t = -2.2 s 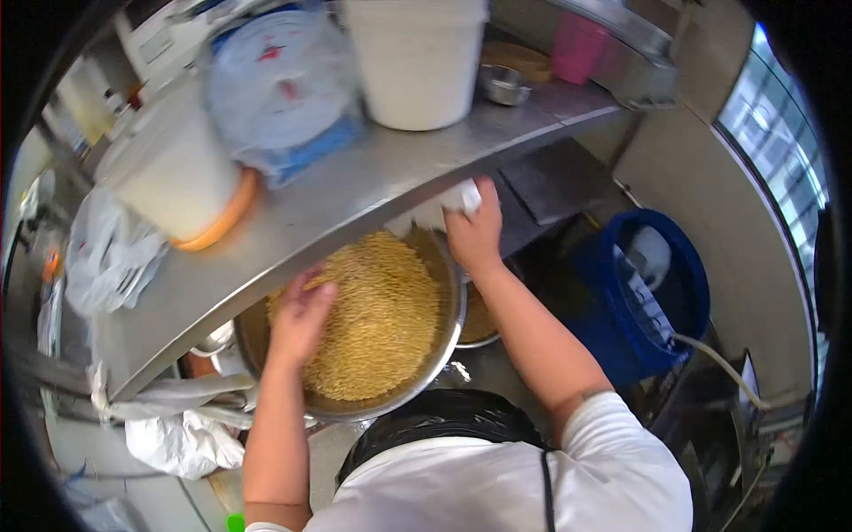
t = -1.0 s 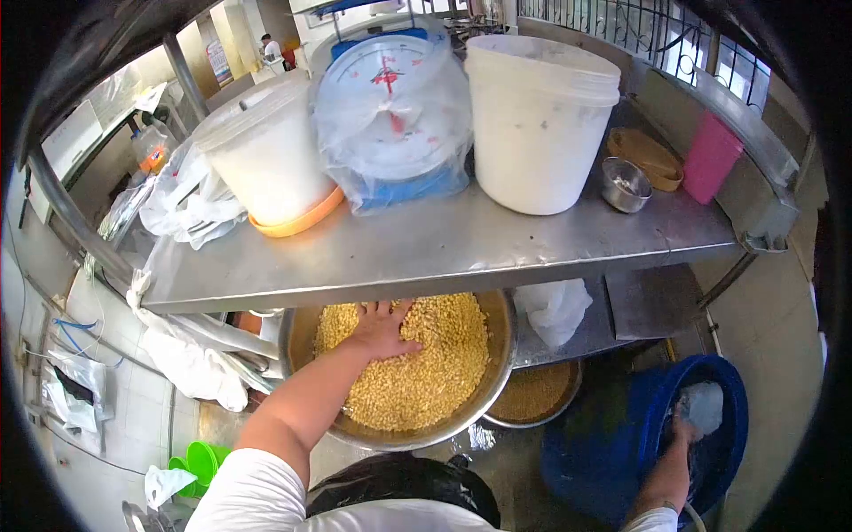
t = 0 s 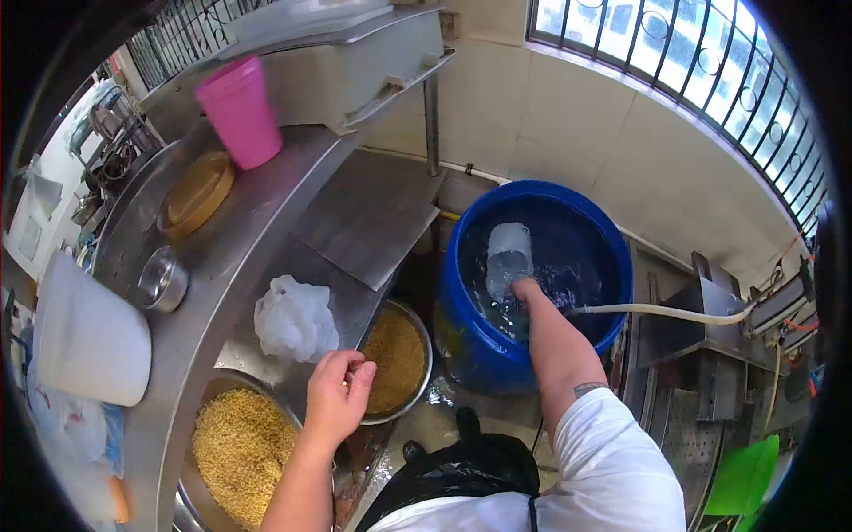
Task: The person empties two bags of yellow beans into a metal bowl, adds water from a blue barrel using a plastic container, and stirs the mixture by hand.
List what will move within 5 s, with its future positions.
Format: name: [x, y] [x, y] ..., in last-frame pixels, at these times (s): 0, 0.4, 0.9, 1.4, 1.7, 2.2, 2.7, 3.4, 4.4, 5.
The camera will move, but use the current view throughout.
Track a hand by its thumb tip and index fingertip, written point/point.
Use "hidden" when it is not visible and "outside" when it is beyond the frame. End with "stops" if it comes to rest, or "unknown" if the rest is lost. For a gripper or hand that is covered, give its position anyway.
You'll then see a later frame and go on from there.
white plastic jug scoop: [509, 258] [508, 252] [516, 264] [306, 463] [271, 458] [264, 424] [423, 262] [556, 260] stops
left hand: [370, 364]/[361, 358] [283, 385]/[291, 400] [241, 472]/[227, 471] [250, 466]/[228, 444] [262, 479]/[228, 452] [224, 445]/[209, 436] [266, 490]/[256, 475] [234, 489]/[230, 494] [264, 516]/[247, 493] [190, 528]/[179, 523]
right hand: [504, 280]/[510, 280] [517, 252]/[527, 243] [533, 258]/[535, 238] [224, 505]/[215, 475] [219, 519]/[209, 497] [208, 512]/[207, 502] [315, 354]/[306, 314] [230, 458]/[211, 422] [282, 483]/[264, 451] [228, 489]/[208, 463]

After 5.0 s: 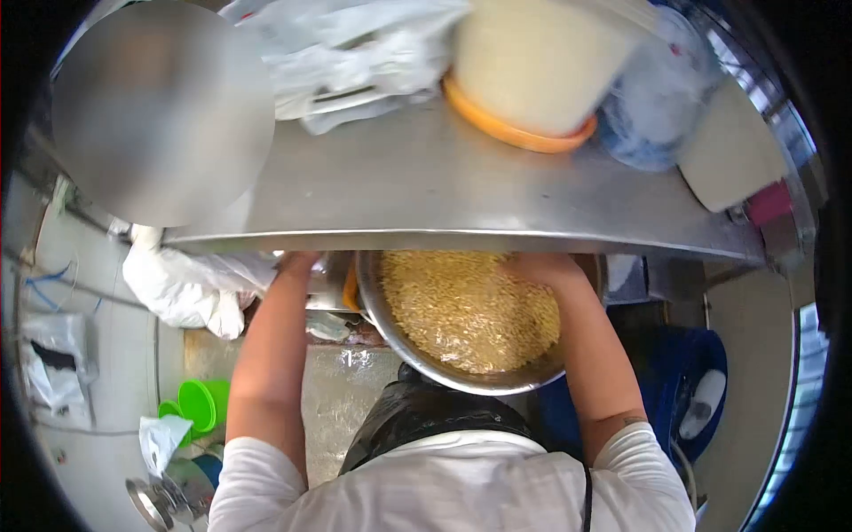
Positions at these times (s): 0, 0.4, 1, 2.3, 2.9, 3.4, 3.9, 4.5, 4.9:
shallow round metal strainer bowl: [324, 277] [503, 243] [661, 258] hidden hidden hidden hidden hidden hidden
left hand: [327, 209]/[319, 192] [474, 233]/[472, 214] [435, 280]/[424, 257] [358, 325]/[340, 298] [336, 513]/[333, 520] [257, 474]/[260, 477] [226, 455]/[229, 461] [219, 421]/[222, 427] [201, 377]/[203, 380]
right hand: [503, 260]/[508, 222] [560, 231]/[551, 220] [664, 258]/[658, 253] [545, 265]/[564, 238] [394, 308]/[397, 298] [280, 351]/[285, 342] [293, 317]/[299, 307] [280, 229]/[291, 221] [272, 227]/[281, 224]

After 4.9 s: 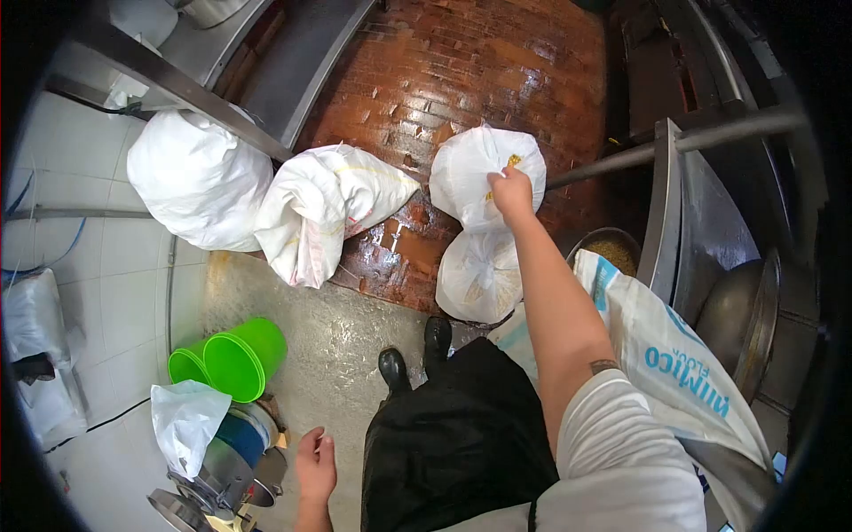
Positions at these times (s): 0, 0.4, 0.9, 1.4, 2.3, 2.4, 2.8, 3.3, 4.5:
white plastic bag of yellow beans: [487, 176] [447, 345] outside [726, 528] [754, 478] [752, 473] [748, 470] [743, 458] [743, 461]
left hand: [327, 436]/[319, 429] [385, 377]/[347, 330] outside outside/[723, 505] [710, 470]/[708, 459] [710, 468]/[707, 463] [706, 478]/[704, 468] [749, 451]/[744, 438] [768, 446]/[770, 428]
right hand: [493, 168]/[500, 165] [520, 368]/[529, 359] unknown

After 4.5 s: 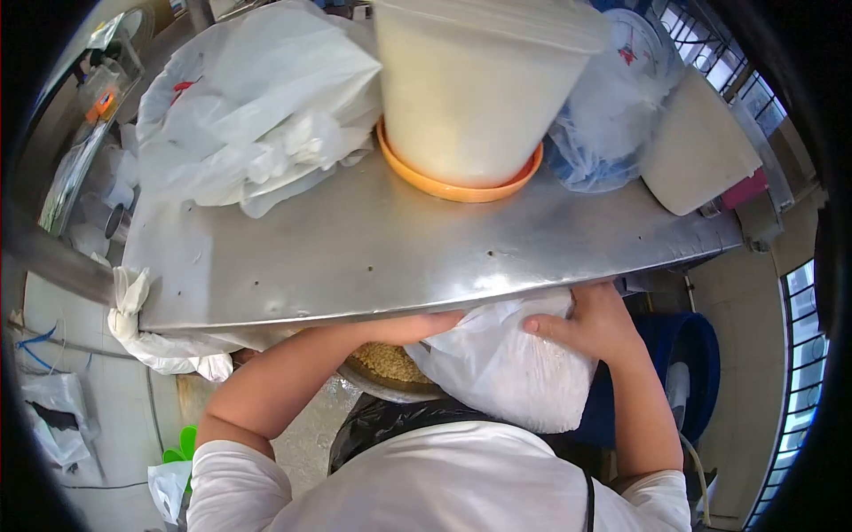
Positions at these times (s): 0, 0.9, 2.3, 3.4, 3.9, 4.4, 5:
white plastic bag of yellow beans: [510, 362] [522, 356] [433, 354] [427, 323] [432, 345] [432, 328] [425, 331]
left hand: [462, 317]/[469, 295] [506, 404]/[515, 321] [411, 324]/[370, 277] [322, 204]/[340, 187] [429, 311]/[430, 279] [374, 252]/[363, 228] [362, 243]/[351, 220]
right hand: [529, 329]/[553, 259] [566, 354]/[589, 322] [455, 259]/[450, 249] [514, 232]/[510, 215] [470, 304]/[471, 272] [512, 261]/[515, 234] [512, 250]/[522, 217]

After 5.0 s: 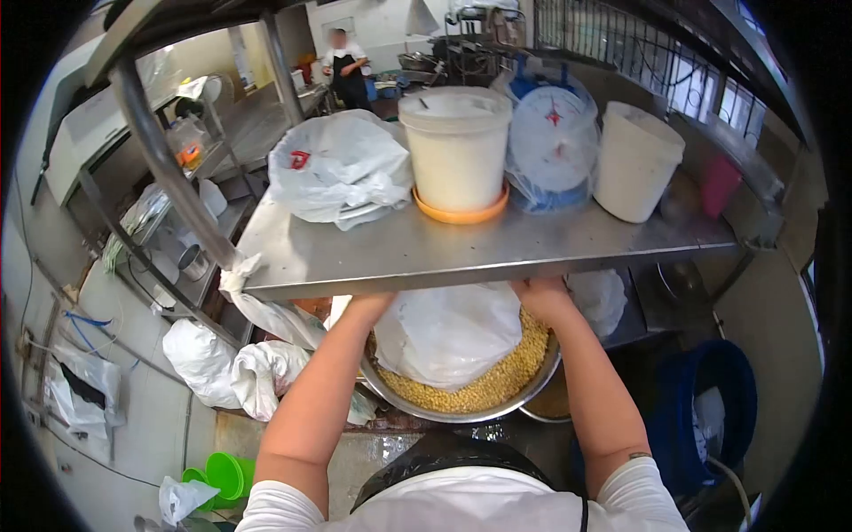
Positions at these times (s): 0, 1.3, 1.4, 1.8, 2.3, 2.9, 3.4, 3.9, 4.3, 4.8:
white plastic bag of yellow beans: [447, 332] [448, 334] [447, 332] [450, 334] [450, 332] [455, 329] [464, 318] [471, 316] [480, 319] [491, 309]
left hand: [405, 261]/[399, 252] [409, 260]/[403, 249] [399, 246]/[408, 242] [458, 301]/[447, 274] [432, 264]/[432, 256] [420, 304]/[403, 283] [424, 256]/[422, 248] [423, 255]/[416, 245] [443, 286]/[438, 266] [425, 242]/[420, 235]
right hand: [511, 273]/[518, 251] [531, 261]/[534, 249] [519, 264]/[525, 254] [493, 260]/[497, 248] [515, 252]/[512, 243] [480, 269]/[491, 247] [528, 239]/[518, 235] [529, 256]/[531, 243] [548, 242]/[539, 241] [567, 233]/[554, 229]

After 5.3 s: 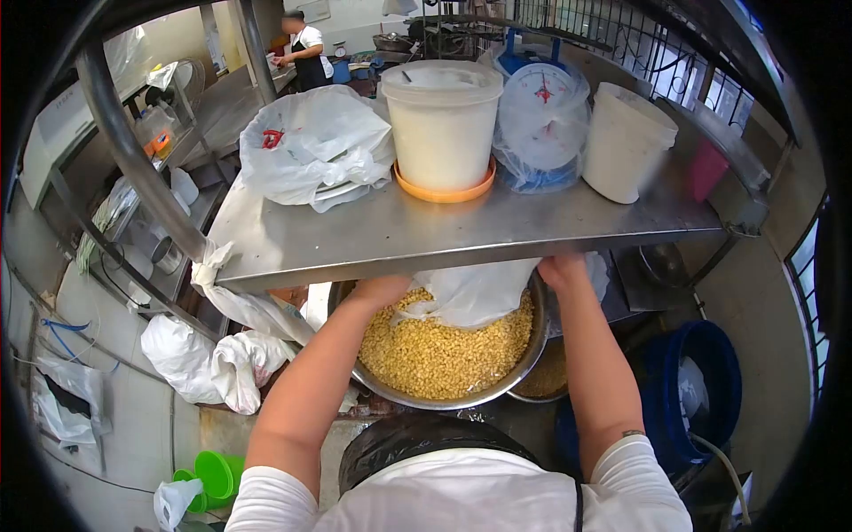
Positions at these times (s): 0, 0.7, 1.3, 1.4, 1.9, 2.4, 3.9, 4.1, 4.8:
white plastic bag of yellow beans: [473, 293] [492, 284] [464, 291] [466, 288] [476, 290] [478, 296] [479, 282] [503, 296] [501, 292]
left hand: [421, 260]/[415, 243] [435, 282]/[430, 272] [402, 253]/[397, 244] [412, 266]/[405, 254] [412, 273]/[407, 260] [419, 294]/[420, 273] [414, 248]/[417, 226] [467, 272]/[457, 244] [457, 288]/[453, 263]
right hand: [556, 214]/[546, 210] [576, 211]/[567, 206] [538, 222]/[532, 219] [546, 221]/[542, 215] [553, 232]/[543, 223] [552, 247]/[545, 231] [531, 295]/[536, 273] [535, 293]/[539, 274] [546, 265]/[549, 250]

